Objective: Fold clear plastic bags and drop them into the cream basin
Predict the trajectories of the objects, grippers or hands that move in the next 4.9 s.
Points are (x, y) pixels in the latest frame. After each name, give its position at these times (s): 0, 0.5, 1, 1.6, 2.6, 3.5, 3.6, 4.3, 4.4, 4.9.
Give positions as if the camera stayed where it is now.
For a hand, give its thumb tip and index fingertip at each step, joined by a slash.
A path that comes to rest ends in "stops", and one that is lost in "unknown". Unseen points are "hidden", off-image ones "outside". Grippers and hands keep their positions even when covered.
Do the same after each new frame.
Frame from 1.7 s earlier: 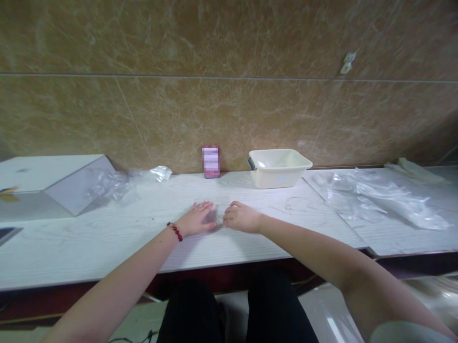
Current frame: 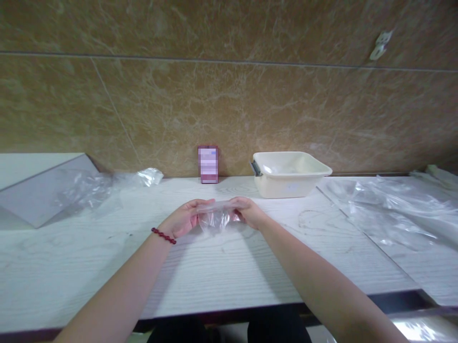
clear plastic bag: (217, 216) (224, 212) (218, 202) (217, 202) (220, 205) (219, 214) (219, 213) (218, 204) (218, 204) (220, 208)
left hand: (205, 207)/(209, 202) (208, 204)/(215, 204) (206, 200)/(210, 196) (212, 206)/(211, 197) (215, 212)/(217, 213) (214, 221)/(215, 222) (213, 219)/(215, 220) (203, 198)/(203, 208) stops
right hand: (230, 206)/(228, 205) (233, 206)/(235, 207) (234, 195)/(231, 194) (231, 204)/(234, 190) (234, 202)/(235, 189) (232, 211)/(233, 213) (230, 210)/(232, 212) (232, 196)/(230, 202) (233, 195)/(231, 201) (240, 191)/(237, 197)

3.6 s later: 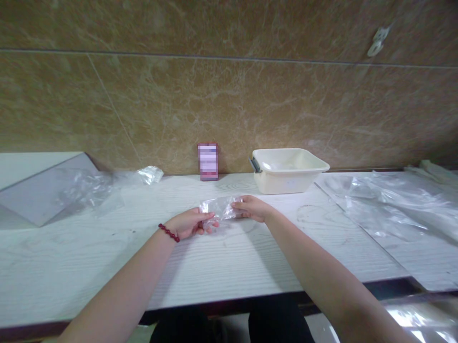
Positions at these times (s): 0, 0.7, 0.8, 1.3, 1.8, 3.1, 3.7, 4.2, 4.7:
clear plastic bag: (220, 209) (219, 200) (219, 200) (221, 205) (224, 221) hidden (277, 166) stops
left hand: (215, 215)/(216, 216) (204, 195)/(204, 204) (202, 195)/(203, 203) (203, 195)/(204, 202) (212, 201)/(212, 209) (210, 199)/(215, 204) (211, 199)/(216, 206) (209, 198)/(214, 204) (154, 192)/(154, 189)
right hand: (231, 206)/(233, 208) (233, 192)/(231, 198) (234, 192)/(231, 197) (240, 188)/(237, 194) (222, 213)/(226, 218) unknown

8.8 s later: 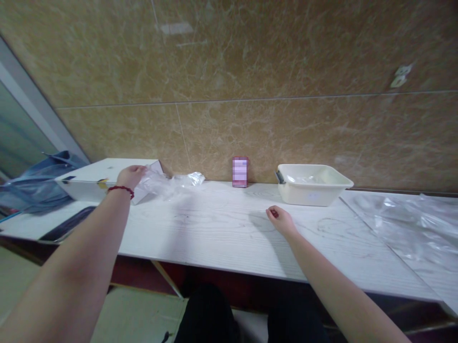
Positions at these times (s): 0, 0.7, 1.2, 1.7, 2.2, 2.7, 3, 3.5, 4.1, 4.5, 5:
clear plastic bag: (157, 183) (228, 203) (228, 220) (238, 212) (239, 213) (238, 192) (240, 175) (240, 206) (239, 215) stops
left hand: (148, 169)/(147, 171) (211, 176)/(213, 181) (230, 207)/(233, 191) (221, 189)/(220, 191) (239, 194)/(239, 187) (228, 167)/(226, 167) (226, 163)/(225, 162) (227, 224)/(230, 224) (233, 225)/(232, 227) (244, 229)/(240, 215) unknown
right hand: (268, 211)/(268, 214) (236, 196)/(238, 183) (246, 192)/(242, 191) (265, 185)/(261, 189) (244, 189)/(245, 184) (254, 168)/(253, 169) (258, 165)/(256, 164) (254, 227)/(250, 226) (252, 222)/(245, 218) (242, 216)/(236, 209) (252, 198)/(250, 191)

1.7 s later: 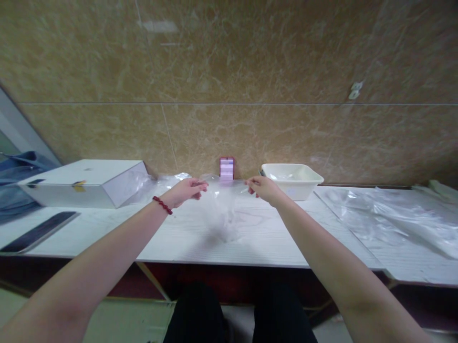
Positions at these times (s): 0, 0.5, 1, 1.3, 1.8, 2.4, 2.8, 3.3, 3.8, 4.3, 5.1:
clear plastic bag: (224, 208) (225, 208) (224, 190) (226, 174) (226, 203) (226, 211) (228, 210) (227, 210) (227, 213) (227, 211) (231, 210)
left hand: (207, 187)/(207, 189) (224, 191)/(224, 185) (214, 167)/(213, 166) (212, 163)/(212, 162) (214, 221)/(217, 221) (219, 221)/(219, 224) (230, 225)/(227, 212) unknown
right hand: (248, 182)/(245, 186) (229, 187)/(230, 182) (238, 168)/(238, 168) (242, 165)/(240, 164) (239, 222)/(236, 221) (237, 216)/(231, 214) (228, 213)/(222, 207) (238, 196)/(236, 190) (240, 212)/(240, 201) (228, 230)/(232, 215) (254, 203)/(257, 201)

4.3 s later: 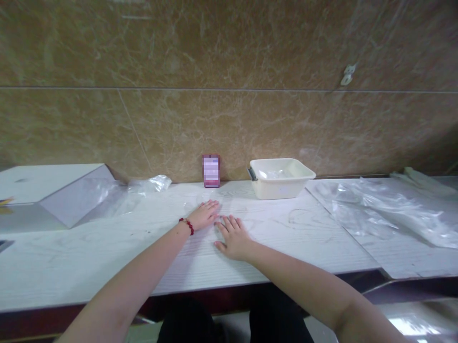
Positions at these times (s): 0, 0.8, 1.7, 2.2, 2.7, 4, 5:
left hand: (218, 215)/(220, 205) (211, 226)/(212, 210) (237, 232)/(236, 218) (236, 233)/(236, 217) (229, 207)/(232, 207) (223, 220)/(226, 215) (217, 216)/(220, 213)
right hand: (215, 244)/(218, 223) (243, 206)/(246, 203) (248, 201)/(248, 202) (242, 208)/(241, 201) (235, 213)/(233, 208) (237, 219)/(232, 212) (237, 222)/(230, 213)

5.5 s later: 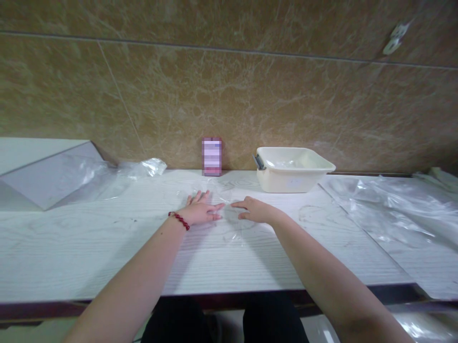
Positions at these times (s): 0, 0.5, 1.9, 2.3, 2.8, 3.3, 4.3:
clear plastic bag: (217, 212) (209, 211) (213, 212) (212, 212) (211, 214) (210, 213) (207, 212)
left hand: (220, 218)/(219, 207) (179, 191)/(174, 195) (196, 204)/(199, 201) (197, 198)/(199, 197) (195, 201)/(198, 198) (196, 206)/(200, 199) (192, 209)/(193, 197)
right hand: (239, 218)/(231, 205) (238, 218)/(231, 205) (235, 211)/(234, 201) (235, 209)/(235, 201) (236, 207)/(235, 201) (224, 204)/(223, 198) (210, 213)/(206, 203)

